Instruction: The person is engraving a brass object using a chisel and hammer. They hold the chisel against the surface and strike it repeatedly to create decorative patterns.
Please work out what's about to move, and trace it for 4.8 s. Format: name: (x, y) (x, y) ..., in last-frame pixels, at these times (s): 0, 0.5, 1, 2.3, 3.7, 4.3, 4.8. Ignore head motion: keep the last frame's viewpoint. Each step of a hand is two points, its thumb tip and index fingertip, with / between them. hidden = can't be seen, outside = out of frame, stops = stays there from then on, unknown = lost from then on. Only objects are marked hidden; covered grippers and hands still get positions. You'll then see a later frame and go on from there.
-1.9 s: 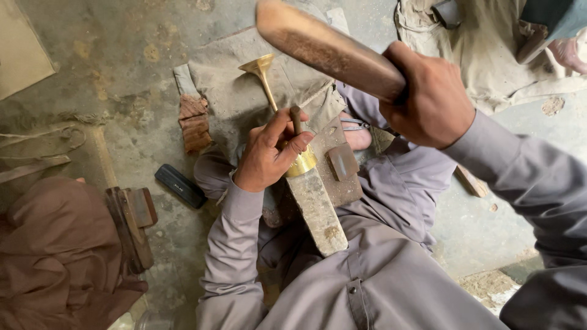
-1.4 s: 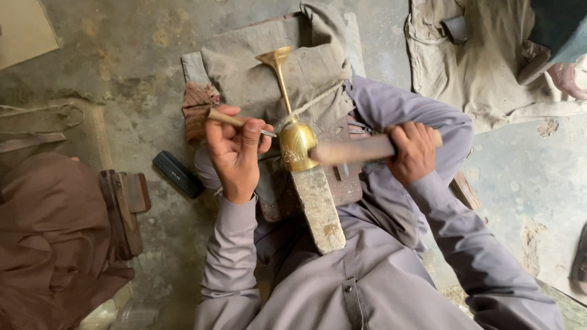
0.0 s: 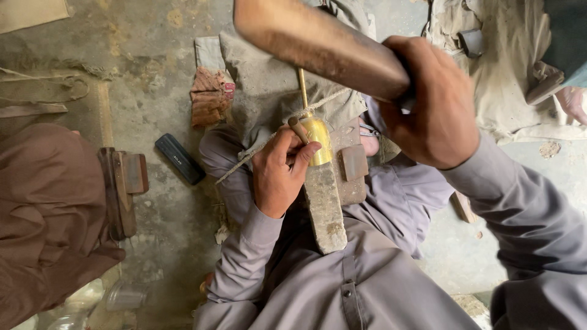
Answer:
wooden mallet stick: (367, 66) (362, 79) (363, 86) (374, 93) (385, 107) (379, 103) (390, 89)
small wooden-handled chisel: (303, 134) (301, 134) (304, 134) (309, 134) (315, 137) (317, 131) (314, 131)
left hand: (319, 144)/(303, 139) (319, 143)/(304, 139) (321, 144)/(305, 141) (323, 147)/(306, 142) (327, 147)/(312, 136) (327, 148)/(315, 133) (326, 142)/(312, 128)
right hand: (386, 95)/(389, 58) (386, 95)/(381, 58) (379, 103)/(378, 64) (398, 110)/(397, 81) (389, 110)/(392, 79) (398, 110)/(399, 87) (403, 91)/(394, 65)

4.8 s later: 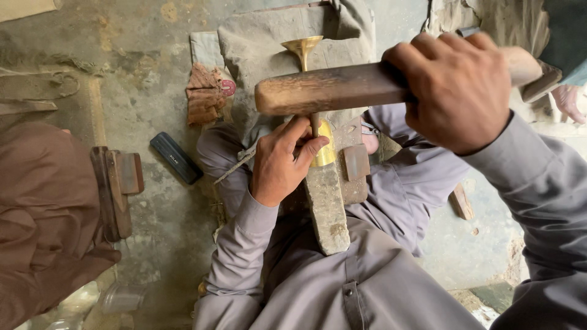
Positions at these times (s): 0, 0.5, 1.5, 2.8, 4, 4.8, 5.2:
wooden mallet stick: (394, 82) (396, 64) (400, 103) (392, 58) (366, 67) (380, 75) (367, 71)
right hand: (408, 85)/(399, 58) (400, 99)/(393, 64) (414, 108)/(409, 81) (393, 67)/(402, 39) (381, 76)/(390, 59) (389, 86)/(384, 62) (387, 84)/(385, 65)

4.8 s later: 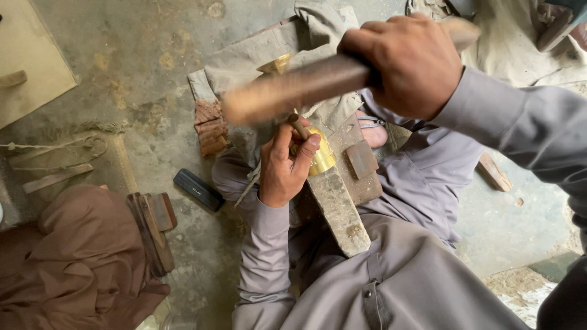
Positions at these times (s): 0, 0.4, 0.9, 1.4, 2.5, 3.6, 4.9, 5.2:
wooden mallet stick: (349, 72) (338, 71) (367, 35) (357, 71) (390, 99) (421, 136) (433, 102) (437, 92)
small wooden-handled chisel: (302, 130) (303, 130) (306, 127) (306, 131) (290, 142) (302, 116) (352, 117) (353, 115)
left hand: (317, 135)/(309, 127) (319, 136)/(312, 130) (319, 135)/(310, 122) (320, 136)/(310, 124) (303, 139)/(295, 130) (321, 128)/(307, 115) (355, 132)/(349, 108) (354, 128)/(348, 105)
right hand: (361, 79)/(349, 59) (360, 78)/(353, 61) (354, 75)/(351, 30) (373, 75)/(366, 51) (387, 90)/(401, 81) (411, 166)/(427, 152) (432, 126)/(439, 101) (429, 123)/(440, 99)

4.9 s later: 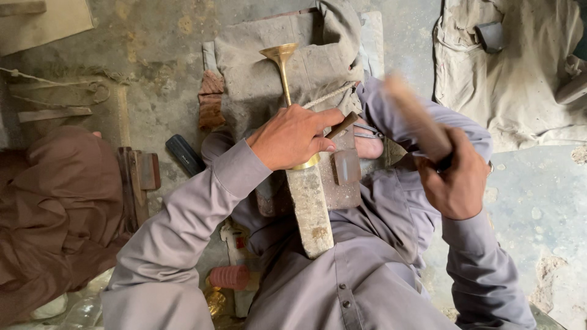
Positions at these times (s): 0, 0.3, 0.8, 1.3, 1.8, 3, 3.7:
wooden mallet stick: (427, 133) (433, 124) (415, 131) (469, 88) (460, 97) (433, 115) (464, 93)
right hand: (420, 158)/(432, 134) (417, 154)/(434, 132) (428, 145)/(431, 118) (437, 141)/(455, 99) (440, 141)/(445, 109) (443, 135)/(441, 94) (430, 134)/(452, 97)

